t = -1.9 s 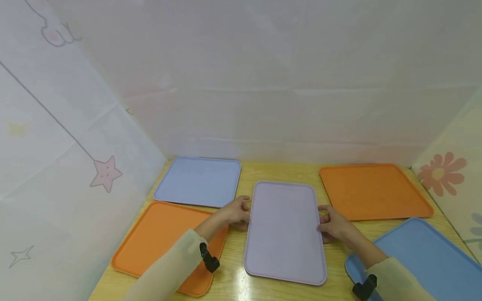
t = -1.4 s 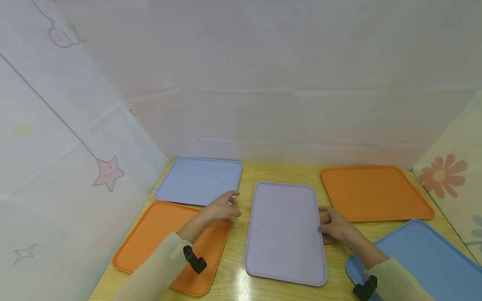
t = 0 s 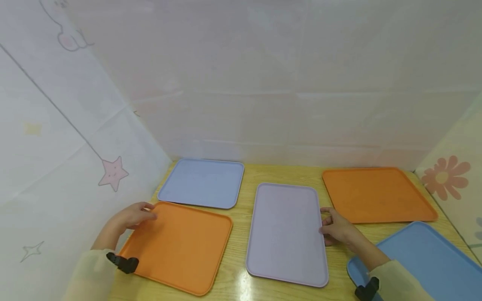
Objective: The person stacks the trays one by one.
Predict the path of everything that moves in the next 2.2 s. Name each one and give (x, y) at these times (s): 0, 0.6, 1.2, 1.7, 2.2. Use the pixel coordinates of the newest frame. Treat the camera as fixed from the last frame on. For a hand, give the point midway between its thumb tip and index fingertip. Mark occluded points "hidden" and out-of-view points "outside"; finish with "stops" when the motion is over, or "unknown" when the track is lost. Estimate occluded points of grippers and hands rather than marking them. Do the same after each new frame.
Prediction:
left hand: (149, 212) (142, 216) (143, 223) (140, 222) (141, 212)

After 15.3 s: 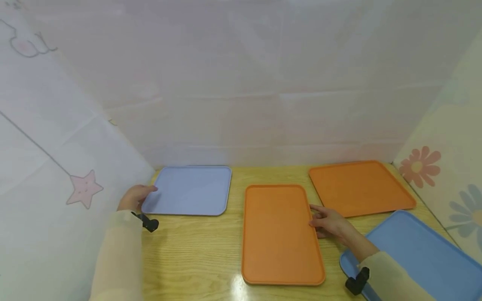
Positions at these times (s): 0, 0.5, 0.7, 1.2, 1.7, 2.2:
pale periwinkle tray: (188, 190) (195, 191) (196, 192) (198, 192) (197, 190) (195, 188)
left hand: (144, 190) (151, 200) (150, 198) (151, 196) (149, 190) (144, 189)
right hand: (303, 215) (303, 215) (304, 216) (304, 215) (306, 215) (304, 196)

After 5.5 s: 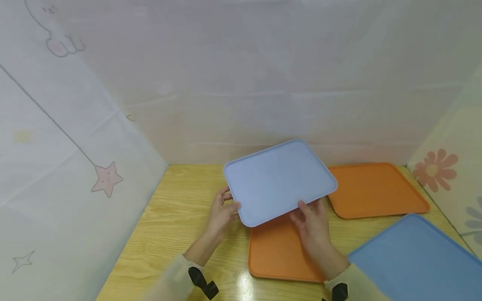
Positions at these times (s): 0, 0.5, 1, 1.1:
pale periwinkle tray: (279, 181) (279, 183) (274, 207) (275, 211)

